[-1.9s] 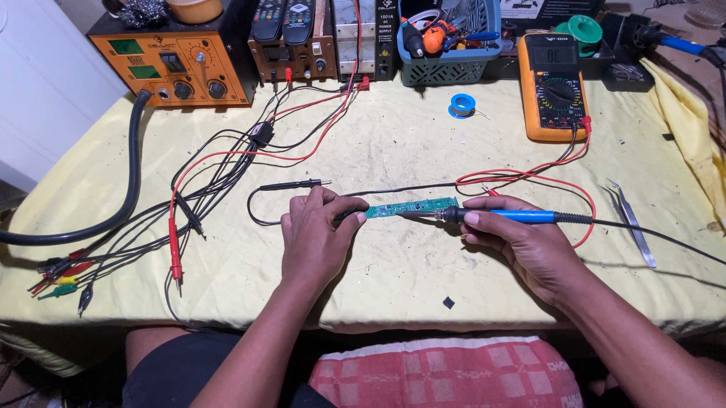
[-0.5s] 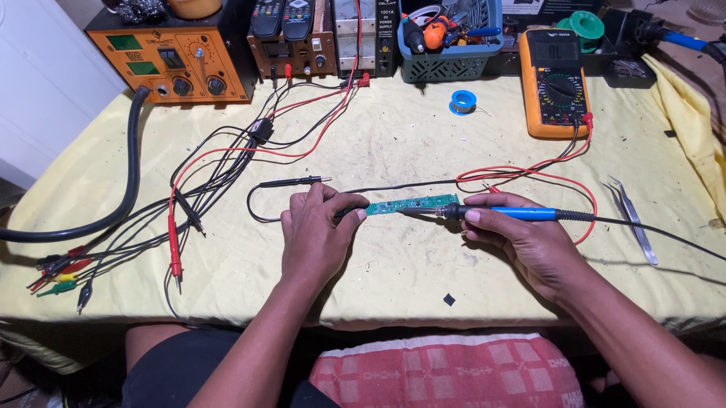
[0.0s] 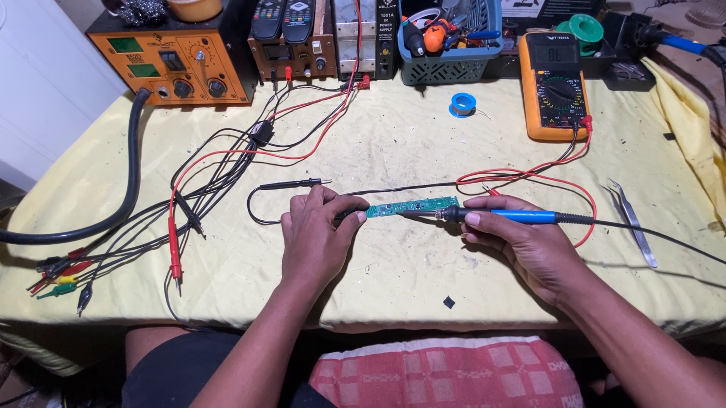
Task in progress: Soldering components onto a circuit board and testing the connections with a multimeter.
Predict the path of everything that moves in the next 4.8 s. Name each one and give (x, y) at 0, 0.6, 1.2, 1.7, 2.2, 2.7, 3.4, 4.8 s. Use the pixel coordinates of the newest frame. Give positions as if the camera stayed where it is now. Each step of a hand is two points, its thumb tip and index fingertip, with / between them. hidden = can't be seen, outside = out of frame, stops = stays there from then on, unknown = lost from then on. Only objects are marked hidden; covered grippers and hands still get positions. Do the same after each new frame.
blue-handled soldering iron: (492, 215) (492, 216) (492, 215) (506, 209) (582, 206) (617, 191) (623, 186) (514, 212)
blue solder wire spool: (463, 104) (463, 104) (463, 104) (463, 104) (463, 104) (463, 104) (463, 111) (423, 248)
left hand: (362, 215)/(368, 209) (362, 215)/(368, 209) (361, 215)/(368, 208) (362, 216)/(366, 207) (392, 162)/(392, 159) (450, 125)/(455, 107) (461, 116)/(459, 114) (453, 242)/(439, 243)
right hand: (467, 220)/(465, 202) (467, 220)/(465, 204) (467, 222)/(464, 202) (489, 203)/(482, 191) (571, 190)/(554, 180) (615, 174)/(598, 170) (621, 171)/(602, 170) (465, 221)/(481, 185)

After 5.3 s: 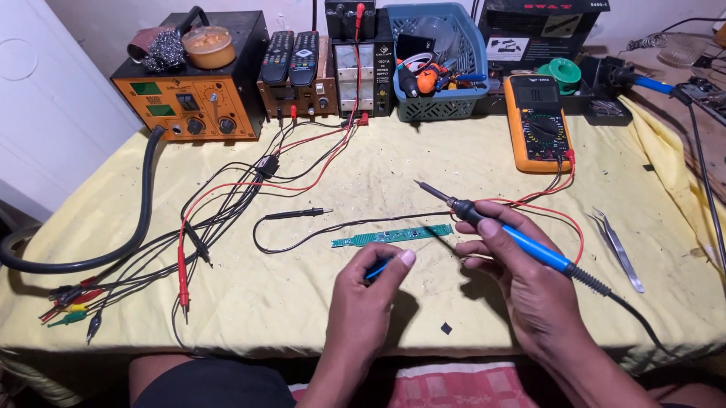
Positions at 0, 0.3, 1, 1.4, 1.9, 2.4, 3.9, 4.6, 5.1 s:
blue-handled soldering iron: (505, 232) (502, 240) (495, 248) (487, 250) stops
blue solder wire spool: (377, 270) (357, 250) (368, 256) stops
left hand: (409, 253)/(407, 269) (380, 237)/(375, 251) (385, 247)/(382, 251) stops
right hand: (483, 224)/(477, 207) (486, 231)/(479, 224) (477, 241)/(469, 235) (467, 244)/(459, 237) (463, 244)/(457, 237) (463, 243)/(457, 236) (462, 242)/(456, 236) (462, 248)/(456, 235) (465, 249)/(458, 236)

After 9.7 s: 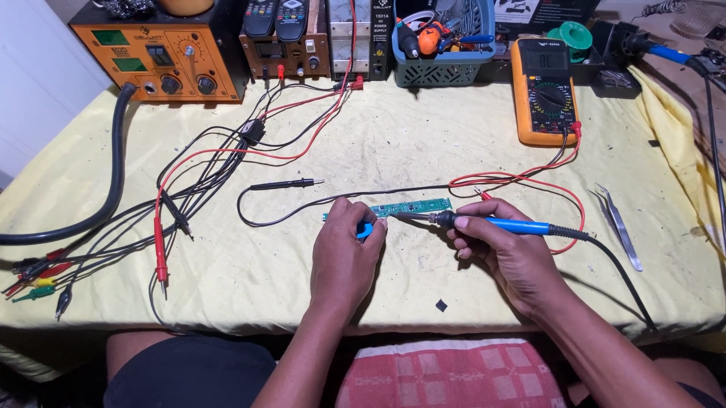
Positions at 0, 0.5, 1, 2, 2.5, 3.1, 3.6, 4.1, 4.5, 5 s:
right hand: (455, 224)/(455, 212) (454, 223)/(454, 212) (454, 224)/(455, 212) (454, 222)/(455, 212) (457, 214)/(454, 207) stops

